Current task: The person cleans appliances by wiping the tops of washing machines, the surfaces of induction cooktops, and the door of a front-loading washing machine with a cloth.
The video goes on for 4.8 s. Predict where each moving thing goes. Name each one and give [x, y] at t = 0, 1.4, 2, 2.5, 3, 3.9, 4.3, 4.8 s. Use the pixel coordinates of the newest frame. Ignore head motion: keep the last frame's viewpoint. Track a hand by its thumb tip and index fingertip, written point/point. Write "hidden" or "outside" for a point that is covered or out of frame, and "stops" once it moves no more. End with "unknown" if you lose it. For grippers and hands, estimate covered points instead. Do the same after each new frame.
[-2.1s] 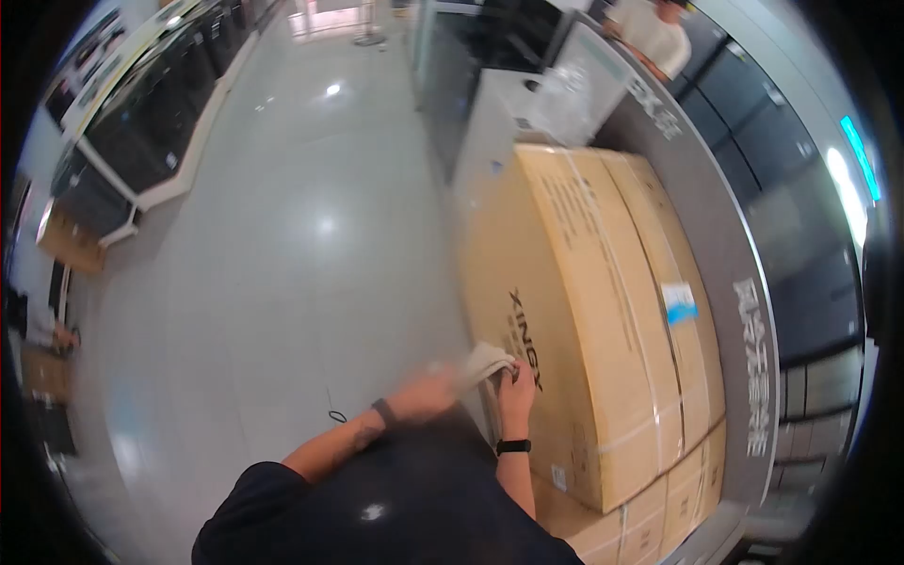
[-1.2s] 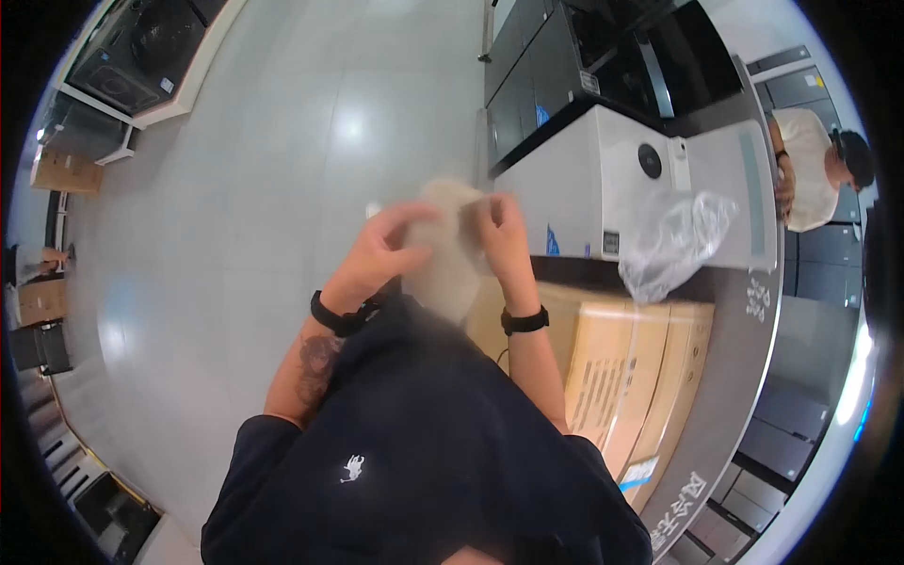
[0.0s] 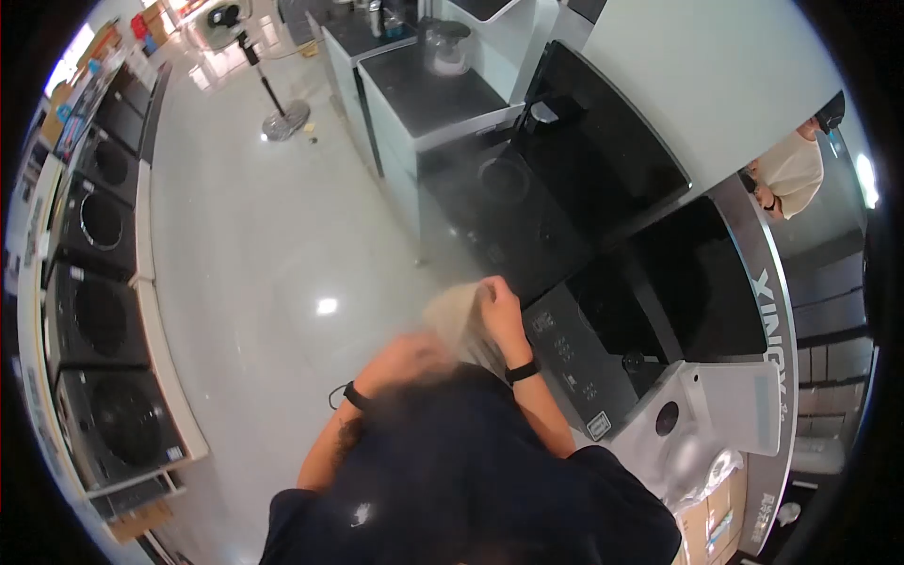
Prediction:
beige cleaning cloth: [456, 316] [481, 201] [483, 199] [486, 199] [484, 202] [495, 196] [523, 182] [524, 182]
left hand: [441, 359]/[444, 358] [454, 208]/[472, 203] [470, 204]/[501, 188] [480, 193]/[493, 184] [479, 178]/[486, 170] [474, 210]/[496, 192] [503, 193]/[523, 181] [506, 195]/[521, 182]
right hand: [484, 291]/[484, 286] [469, 225]/[490, 213] [475, 226]/[493, 213] [482, 224]/[502, 204] [491, 239]/[505, 225] [481, 216]/[500, 202] [510, 197]/[529, 186] [515, 198]/[527, 187]

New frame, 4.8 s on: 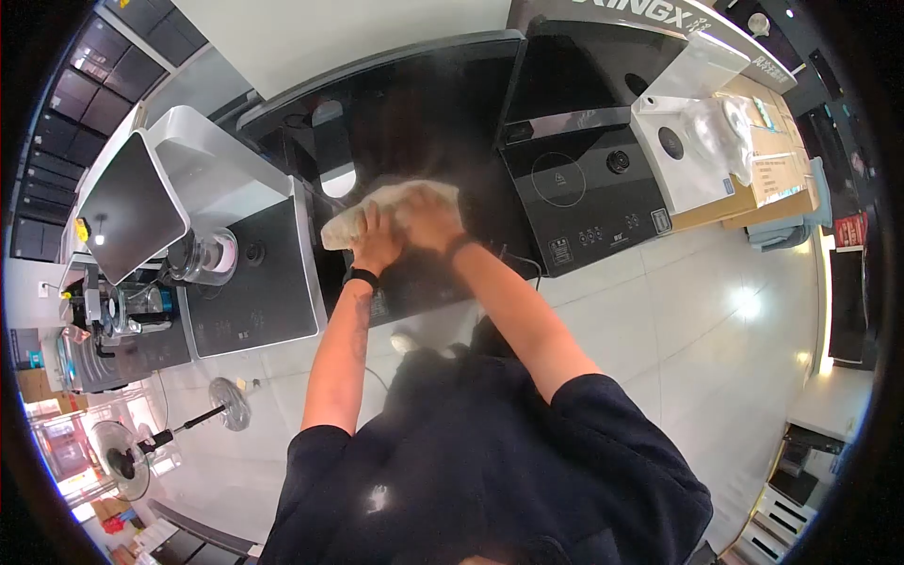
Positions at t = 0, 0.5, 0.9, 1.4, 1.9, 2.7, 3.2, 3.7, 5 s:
beige cleaning cloth: [393, 209] [413, 241] [470, 263] [449, 216] [439, 198] [419, 207] [432, 231] [474, 262] [464, 216]
left hand: [403, 235]/[390, 210] [419, 267]/[408, 247] [466, 273]/[455, 244] [435, 218]/[431, 202] [428, 222]/[431, 193] [409, 253]/[395, 231] [470, 294]/[449, 270] [459, 303]/[465, 281] [476, 253]/[465, 215]
right hand: [410, 227]/[400, 207] [429, 251]/[421, 237] [490, 258]/[488, 239] [479, 194]/[473, 181] [465, 202]/[463, 195] [414, 218]/[416, 212] [422, 234]/[417, 215] [489, 255]/[494, 228] [471, 209]/[470, 196]

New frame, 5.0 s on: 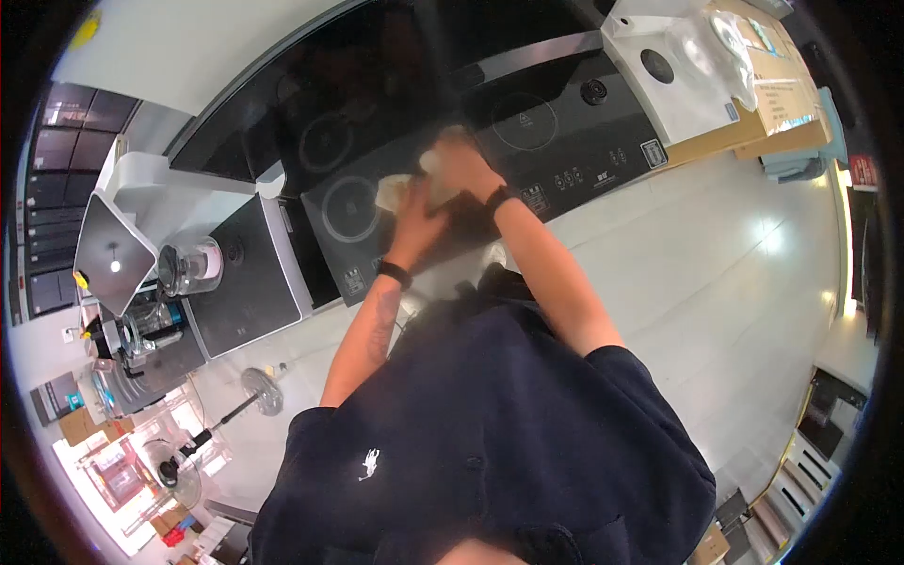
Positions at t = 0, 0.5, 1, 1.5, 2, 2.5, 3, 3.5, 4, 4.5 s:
beige cleaning cloth: [428, 177] [429, 182] [406, 235] [346, 218] [337, 191] [331, 198] [356, 254] [396, 241] [395, 235] [364, 263]
left hand: [443, 215]/[426, 176] [434, 227]/[435, 189] [399, 259]/[390, 231] [343, 241]/[325, 219] [321, 201]/[314, 205] [322, 218]/[321, 217] [341, 278]/[336, 288] [416, 259]/[409, 259] [442, 265]/[450, 269] [368, 296]/[364, 297]
right hand: [437, 167]/[435, 154] [444, 175]/[450, 161] [421, 255]/[418, 221] [355, 232]/[359, 210] [338, 193]/[348, 179] [338, 193]/[346, 186] [369, 255]/[366, 247] [398, 248]/[385, 236] [384, 256]/[365, 234] [376, 255]/[359, 245]

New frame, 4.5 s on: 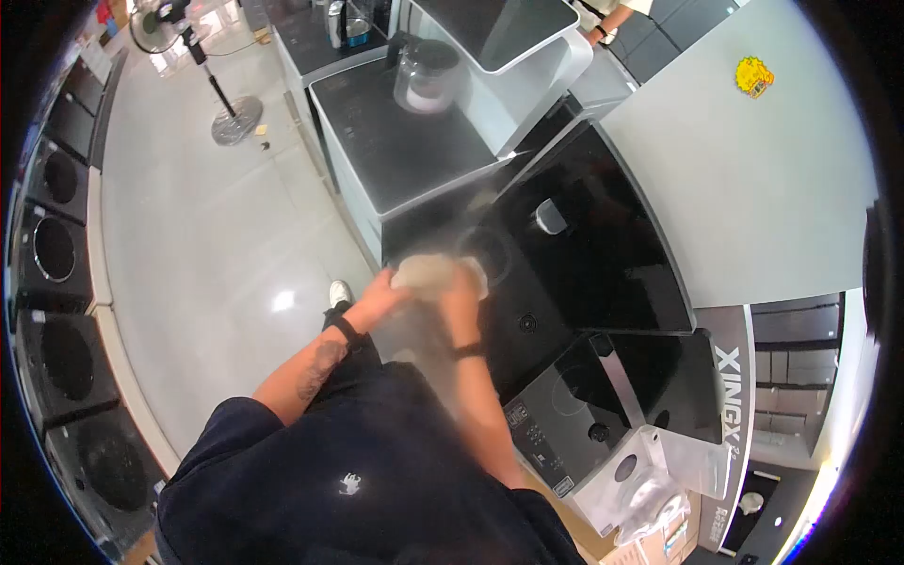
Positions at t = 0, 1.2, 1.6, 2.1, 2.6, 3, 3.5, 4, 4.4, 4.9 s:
beige cleaning cloth: [438, 275] [413, 178] [410, 147] [398, 140] [414, 139] [420, 138] [442, 107] [434, 49] stops
left hand: [413, 288]/[401, 276] [381, 202]/[386, 195] [382, 172]/[384, 164] [371, 168]/[372, 160] [387, 169]/[384, 168] [395, 170]/[395, 171] [414, 85]/[426, 89] [412, 8]/[420, 25] [432, 9]/[418, 28] [429, 17]/[421, 34]
right hand: [445, 286]/[452, 267] [452, 171]/[455, 145] [441, 133]/[438, 111] [428, 121]/[423, 103] [444, 121]/[446, 102] [450, 125]/[451, 110] [433, 90]/[454, 81] [435, 62]/[457, 39] [429, 60]/[453, 43] [418, 55]/[440, 35]

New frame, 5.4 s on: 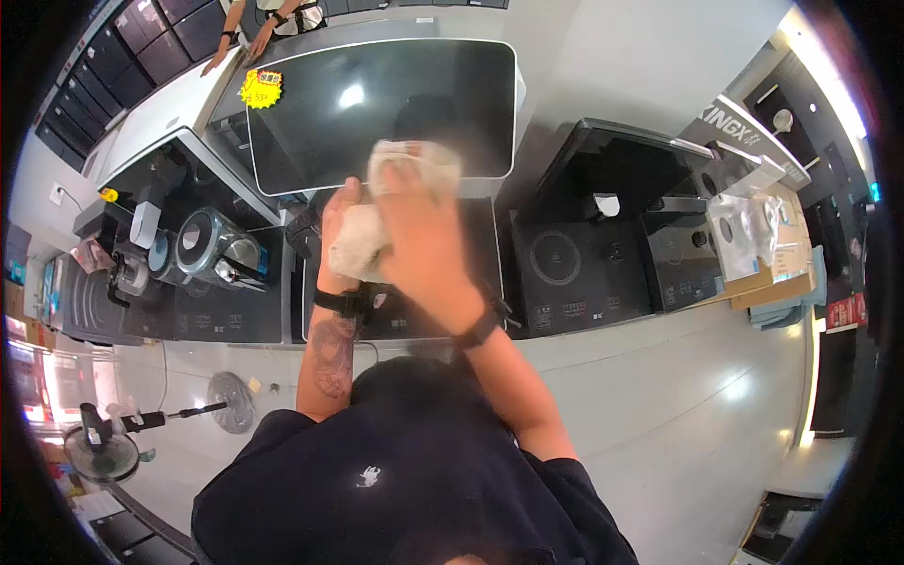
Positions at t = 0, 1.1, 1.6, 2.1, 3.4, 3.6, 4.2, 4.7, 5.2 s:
beige cleaning cloth: [387, 205] [375, 202] [382, 205] [447, 206] [474, 174] [467, 176] [482, 189] [475, 151] [422, 163]
left hand: [351, 165]/[366, 190] [344, 182]/[381, 173] [350, 178]/[371, 187] [352, 182]/[362, 212] [446, 190]/[443, 167] [420, 163]/[431, 156] [499, 184]/[493, 148] [519, 165]/[504, 123] [480, 183]/[469, 154]
right hand: [389, 244]/[385, 203] [380, 245]/[373, 207] [378, 248]/[375, 204] [454, 234]/[459, 175] [497, 191]/[476, 136] [487, 205]/[473, 145] [500, 225]/[483, 170] [482, 158]/[478, 93] [422, 201]/[399, 137]

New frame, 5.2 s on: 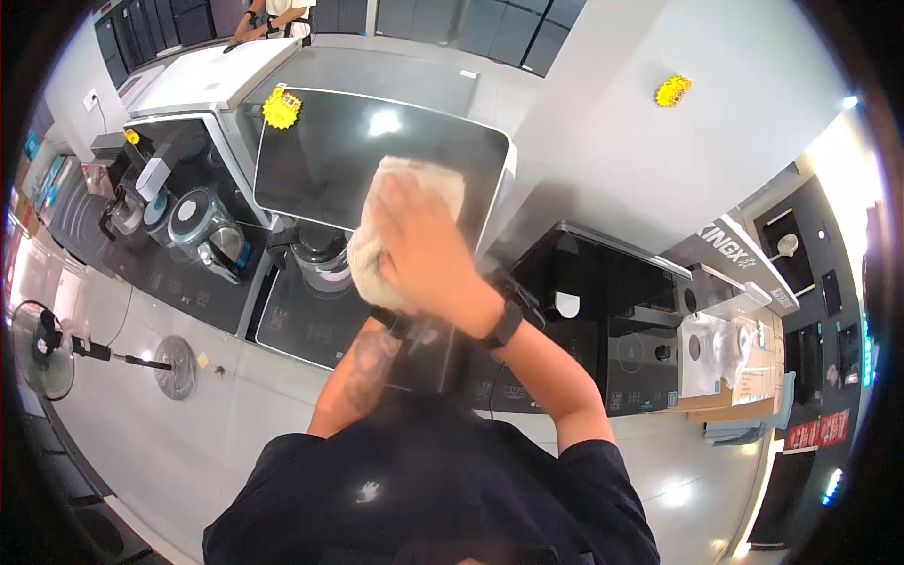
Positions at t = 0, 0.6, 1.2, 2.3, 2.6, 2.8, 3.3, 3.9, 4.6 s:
beige cleaning cloth: [395, 226] [443, 200] [447, 203] [431, 234] [431, 250] [447, 204] [427, 255] [430, 195] [349, 193]
left hand: [443, 258]/[443, 228] [442, 217]/[444, 187] [406, 205]/[436, 187] [421, 238]/[420, 208] [419, 245]/[423, 218] [410, 210]/[438, 192] [420, 251]/[416, 218] [456, 211]/[448, 171] [442, 223]/[438, 187]
right hand: [384, 261]/[379, 198] [431, 204]/[463, 142] [433, 210]/[473, 146] [425, 254]/[460, 197] [426, 278]/[456, 221] [445, 206]/[481, 148] [419, 286]/[453, 236] [423, 195]/[439, 132] [334, 202]/[308, 164]

